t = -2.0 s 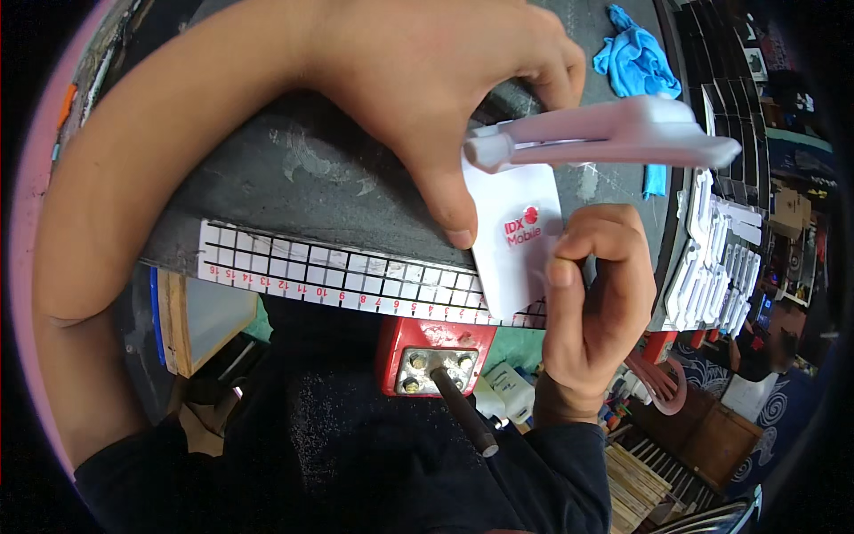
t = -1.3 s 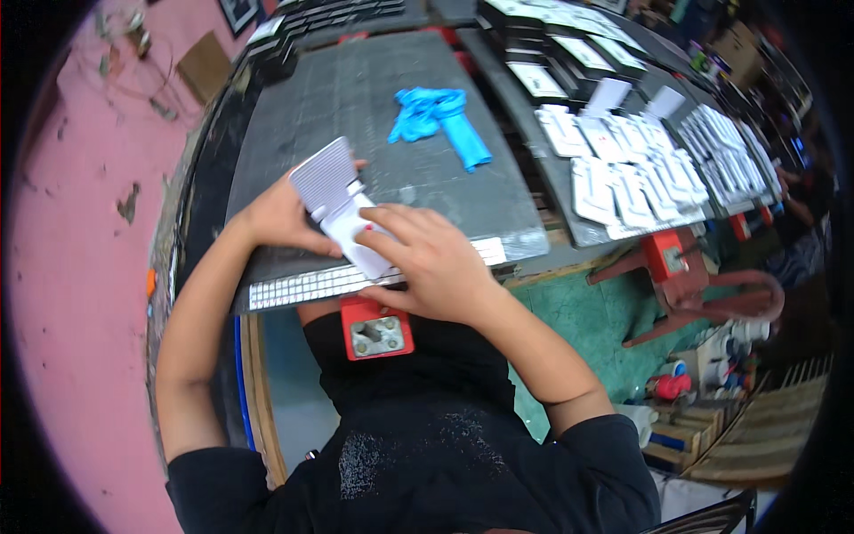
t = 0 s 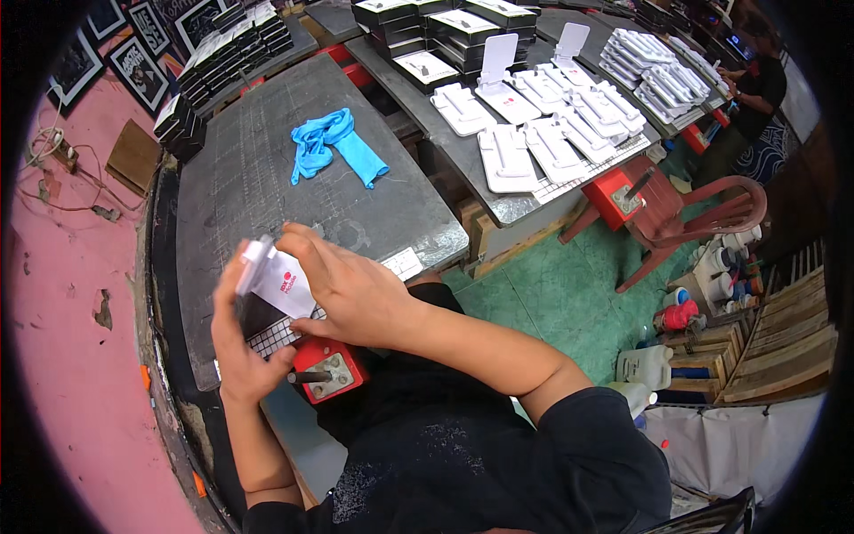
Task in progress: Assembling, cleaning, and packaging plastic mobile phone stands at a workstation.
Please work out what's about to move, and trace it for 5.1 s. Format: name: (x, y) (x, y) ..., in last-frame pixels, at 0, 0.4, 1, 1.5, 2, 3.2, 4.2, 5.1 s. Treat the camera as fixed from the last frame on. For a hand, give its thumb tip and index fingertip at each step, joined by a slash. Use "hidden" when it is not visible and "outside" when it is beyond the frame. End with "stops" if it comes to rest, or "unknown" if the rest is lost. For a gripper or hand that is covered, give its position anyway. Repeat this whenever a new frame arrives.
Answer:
white folding phone stand with red logo: (276, 276) (281, 283) (363, 159) (461, 95) stops
left hand: (292, 346)/(246, 261) (299, 343)/(276, 277) (300, 463)/(293, 393) (320, 464)/(315, 410) (319, 465)/(317, 414) (229, 250)/(228, 157) (228, 209)/(254, 177) (230, 191)/(226, 183)
right hand: (298, 325)/(287, 244) (298, 332)/(276, 265) (392, 196)/(378, 154) (463, 113)/(476, 93) (583, 106)/(581, 96) (278, 200)/(282, 171) (240, 206)/(265, 199) (258, 193)/(287, 188)

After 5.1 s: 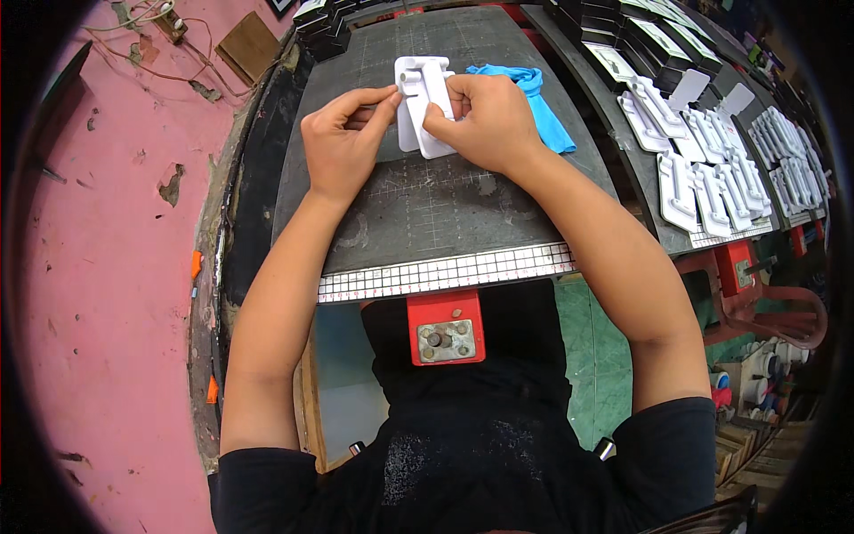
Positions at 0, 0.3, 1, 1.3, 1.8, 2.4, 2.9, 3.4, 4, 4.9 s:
white folding phone stand with red logo: (426, 105) (418, 107) (406, 115) (390, 103) (407, 105) (414, 99) (410, 102) (410, 101) (395, 90) (388, 110)
left hand: (390, 98)/(387, 90) (231, 135)/(234, 133) (384, 93)/(408, 80) (362, 82)/(404, 86) (372, 85)/(422, 95) (374, 93)/(429, 106) (362, 94)/(421, 105) (366, 97)/(422, 104) (382, 103)/(391, 69) (408, 144)/(388, 84)
right hand: (427, 114)/(458, 121) (423, 115)/(460, 123) (427, 112)/(447, 134) (429, 90)/(435, 98) (418, 89)/(415, 67) (437, 67)/(428, 60) (435, 70)/(425, 58) (432, 71)/(424, 65) (425, 82)/(432, 47) (425, 141)/(416, 75)

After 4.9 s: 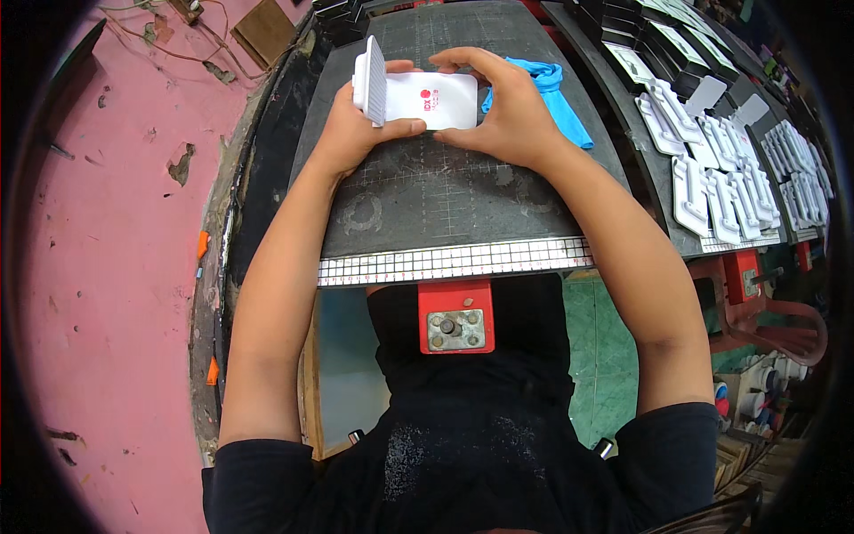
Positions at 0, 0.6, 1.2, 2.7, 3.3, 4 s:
white folding phone stand with red logo: (407, 96) (409, 118) (429, 156) (434, 169) (439, 176) (439, 179)
left hand: (425, 132)/(407, 71) (414, 166)/(419, 98) (415, 198)/(435, 136) (423, 208)/(433, 131) (420, 210)/(437, 121) (425, 210)/(441, 126)
right hand: (443, 129)/(437, 62) (442, 159)/(427, 81) (473, 201)/(448, 123) (466, 201)/(438, 141) (457, 172)/(454, 162) (458, 170)/(457, 158)

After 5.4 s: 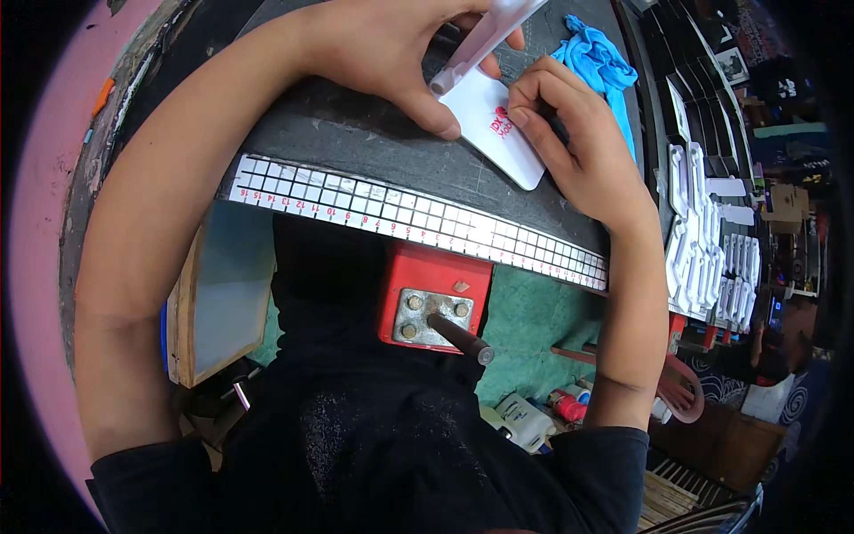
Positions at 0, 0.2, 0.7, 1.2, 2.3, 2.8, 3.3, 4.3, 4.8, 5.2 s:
small clear transfer film: (504, 117) (503, 117) (505, 120) (505, 120) (510, 124) hidden hidden (517, 126) (520, 126) (525, 127)
left hand: (450, 141)/(522, 46) (450, 139)/(520, 47) (449, 141)/(520, 49) (446, 142)/(517, 47) (451, 136)/(504, 48) (446, 142)/(510, 46) (434, 132)/(511, 46) unknown
right hand: (510, 114)/(515, 108) (512, 117)/(517, 109) (516, 121)/(521, 113) (517, 123)/(523, 117) (525, 132)/(531, 123) unknown

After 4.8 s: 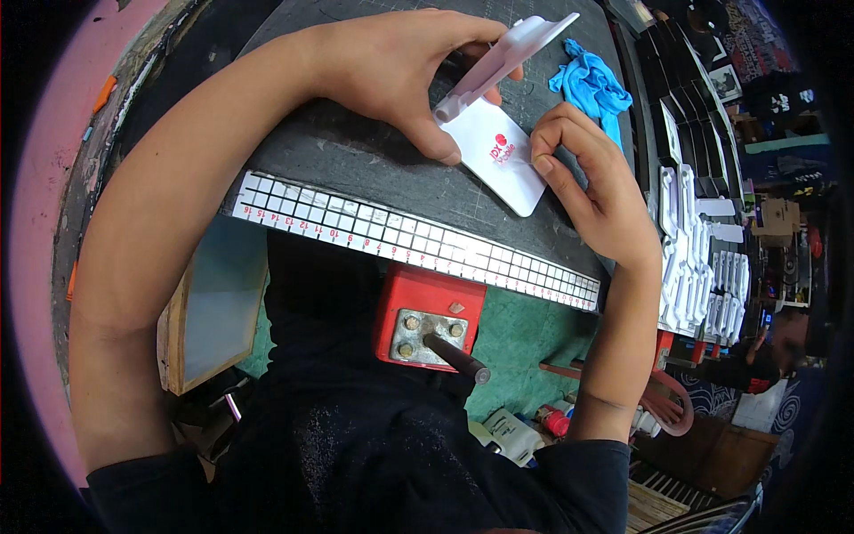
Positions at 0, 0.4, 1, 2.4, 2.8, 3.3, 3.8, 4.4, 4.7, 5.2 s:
white folding phone stand with red logo: (487, 129) (488, 129) (486, 128) hidden (487, 127) (472, 127) (466, 119) (468, 123) (469, 126) (458, 108)
blue cloth: (591, 85) (591, 85) (591, 85) (591, 85) (591, 85) (591, 85) (591, 85) (588, 86) (579, 73) (510, 148)
small clear transfer film: (519, 152) (524, 153) (507, 152) hidden (524, 157) (709, 119) (640, 189) hidden hidden hidden
right hand: (535, 164)/(542, 158) (546, 164)/(551, 157) (517, 162)/(510, 146) unknown

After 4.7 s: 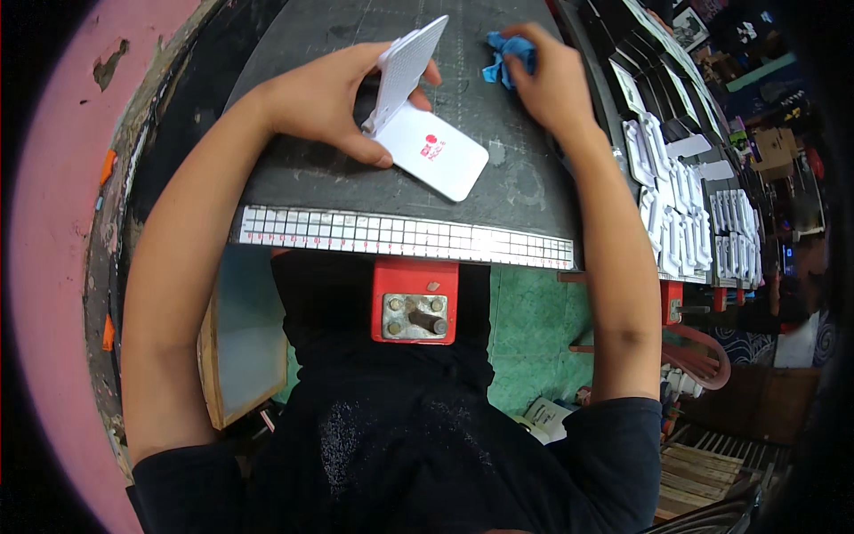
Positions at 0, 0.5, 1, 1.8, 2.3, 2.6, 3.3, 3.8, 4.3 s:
white folding phone stand with red logo: (418, 133) (401, 121) (403, 130) (415, 131) (406, 119) (406, 113) (416, 126) (436, 134) (428, 146)
blue cloth: (512, 59) (448, 143) (456, 134) (472, 120) (446, 135) (458, 153) (538, 72) (608, 91) (608, 91)
left hand: (383, 167)/(440, 82) (383, 159)/(438, 70) (387, 160)/(438, 76) (384, 158)/(438, 74) (382, 161)/(434, 76) (383, 168)/(430, 84) (375, 167)/(422, 85) (370, 165)/(419, 76) (372, 166)/(420, 98)
right hand: (514, 57)/(513, 39) (440, 164)/(433, 138) (446, 145)/(454, 88) (465, 127)/(478, 82) (449, 150)/(454, 119) (446, 177)/(443, 146) (507, 92)/(514, 54) (430, 145)/(406, 91) (498, 92)/(504, 73)

